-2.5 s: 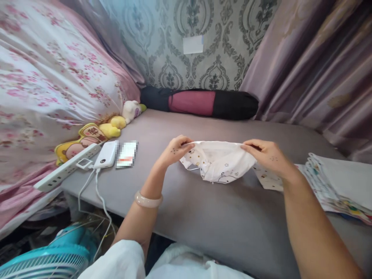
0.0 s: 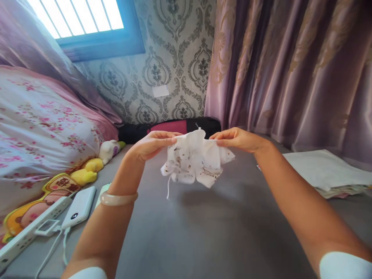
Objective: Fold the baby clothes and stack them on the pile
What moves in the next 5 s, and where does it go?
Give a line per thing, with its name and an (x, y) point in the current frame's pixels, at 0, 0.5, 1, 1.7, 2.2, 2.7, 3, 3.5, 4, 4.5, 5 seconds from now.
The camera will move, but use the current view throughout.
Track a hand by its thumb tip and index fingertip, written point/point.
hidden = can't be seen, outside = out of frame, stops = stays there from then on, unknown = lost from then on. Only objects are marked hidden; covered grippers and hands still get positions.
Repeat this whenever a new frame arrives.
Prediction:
white patterned baby shirt: (195, 157) (196, 153) (195, 150) (196, 150) (195, 161) (196, 185) (196, 188) (196, 188) (194, 179) stops
left hand: (178, 142)/(176, 142) (176, 141)/(175, 142) (176, 135)/(173, 136) (173, 133)/(174, 134) (166, 139)/(165, 139) (177, 158)/(177, 159) (178, 162)/(179, 163) (181, 162)/(180, 164) (180, 155)/(180, 156) (175, 156)/(172, 162) (166, 168)/(165, 170)
right hand: (214, 143)/(212, 145) (216, 141)/(214, 143) (214, 133)/(214, 136) (218, 130)/(216, 132) (222, 135)/(219, 135) (209, 157)/(209, 159) (207, 161)/(207, 163) (206, 162)/(205, 163) (205, 155)/(204, 157) (210, 158)/(211, 161) (224, 178)/(226, 180)

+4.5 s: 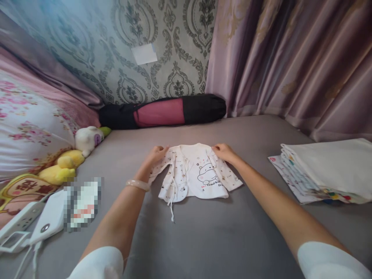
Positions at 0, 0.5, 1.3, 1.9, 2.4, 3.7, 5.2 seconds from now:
left hand: (169, 147)/(166, 153) (158, 163)/(157, 164) (152, 162)/(149, 161) (138, 156)/(140, 156) (146, 175)/(144, 169) (155, 201)/(161, 192) (183, 188)/(185, 191)
right hand: (212, 148)/(213, 152) (229, 176)/(230, 176) (243, 149)/(241, 148) (247, 151)/(243, 150) (243, 169)/(241, 161) (228, 198)/(223, 189) (191, 174)/(190, 176)

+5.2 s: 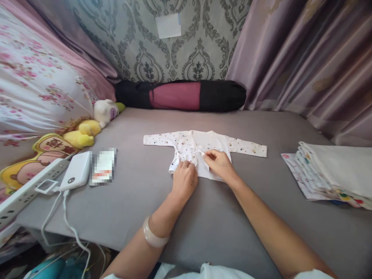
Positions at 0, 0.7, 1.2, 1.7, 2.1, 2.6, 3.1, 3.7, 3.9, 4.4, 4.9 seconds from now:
left hand: (193, 168)/(194, 171) (204, 172)/(209, 175) (180, 162)/(184, 160) (174, 160)/(173, 157) (171, 162)/(174, 154) (174, 162)/(177, 159) (184, 162)/(184, 156) (197, 163)/(193, 165) (196, 163)/(194, 166) (192, 165)/(192, 167) (191, 165)/(191, 166)
right hand: (203, 156)/(202, 159) (200, 158)/(197, 157) (199, 163)/(196, 167) unknown

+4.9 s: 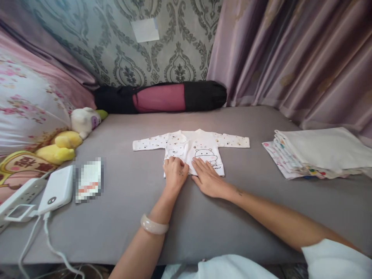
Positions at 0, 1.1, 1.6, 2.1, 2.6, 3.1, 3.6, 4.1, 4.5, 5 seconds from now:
left hand: (184, 164)/(183, 165) (168, 161)/(164, 159) (166, 161)/(163, 157) (197, 167)/(193, 156) (192, 161)/(191, 154) (192, 161)/(191, 152) (196, 162)/(192, 151) (197, 164)/(191, 153) (196, 164)/(190, 153) (191, 164)/(188, 154)
right hand: (193, 173)/(191, 162) (199, 181)/(192, 168) (197, 185)/(191, 173) (187, 150)/(182, 146) (181, 129)/(181, 131) (179, 129)/(179, 130) (194, 139)/(194, 132) (194, 135)/(198, 129) (195, 136)/(198, 129) (196, 165)/(195, 154)

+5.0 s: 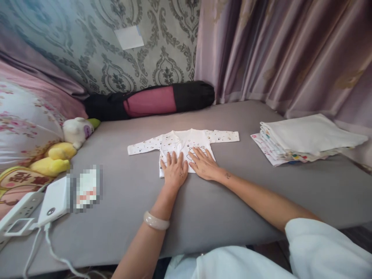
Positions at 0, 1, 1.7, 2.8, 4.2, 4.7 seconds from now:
left hand: (185, 162)/(182, 153) (184, 164)/(179, 156) (186, 161)/(181, 152) (208, 141)/(207, 135) (212, 143)/(207, 131) (194, 143)/(191, 132)
right hand: (190, 163)/(189, 152) (212, 162)/(210, 152) (207, 136)/(209, 132) (237, 135)/(239, 134) (221, 119)/(221, 119) (213, 123)/(212, 122)

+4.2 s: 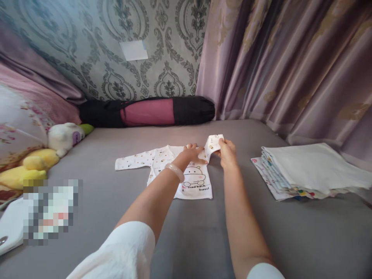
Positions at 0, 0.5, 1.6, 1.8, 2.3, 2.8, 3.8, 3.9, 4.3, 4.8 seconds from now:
left hand: (208, 164)/(204, 149) (189, 163)/(187, 149) (169, 185)/(164, 177) (169, 185)/(165, 177) (169, 187)/(164, 177) (171, 187)/(167, 176) (173, 190)/(171, 178) stops
right hand: (220, 139)/(219, 139) (211, 142)/(210, 141) (185, 151)/(184, 147) (183, 150)/(183, 146) (164, 158)/(169, 153) (173, 157)/(177, 150) (182, 158)/(190, 149) unknown

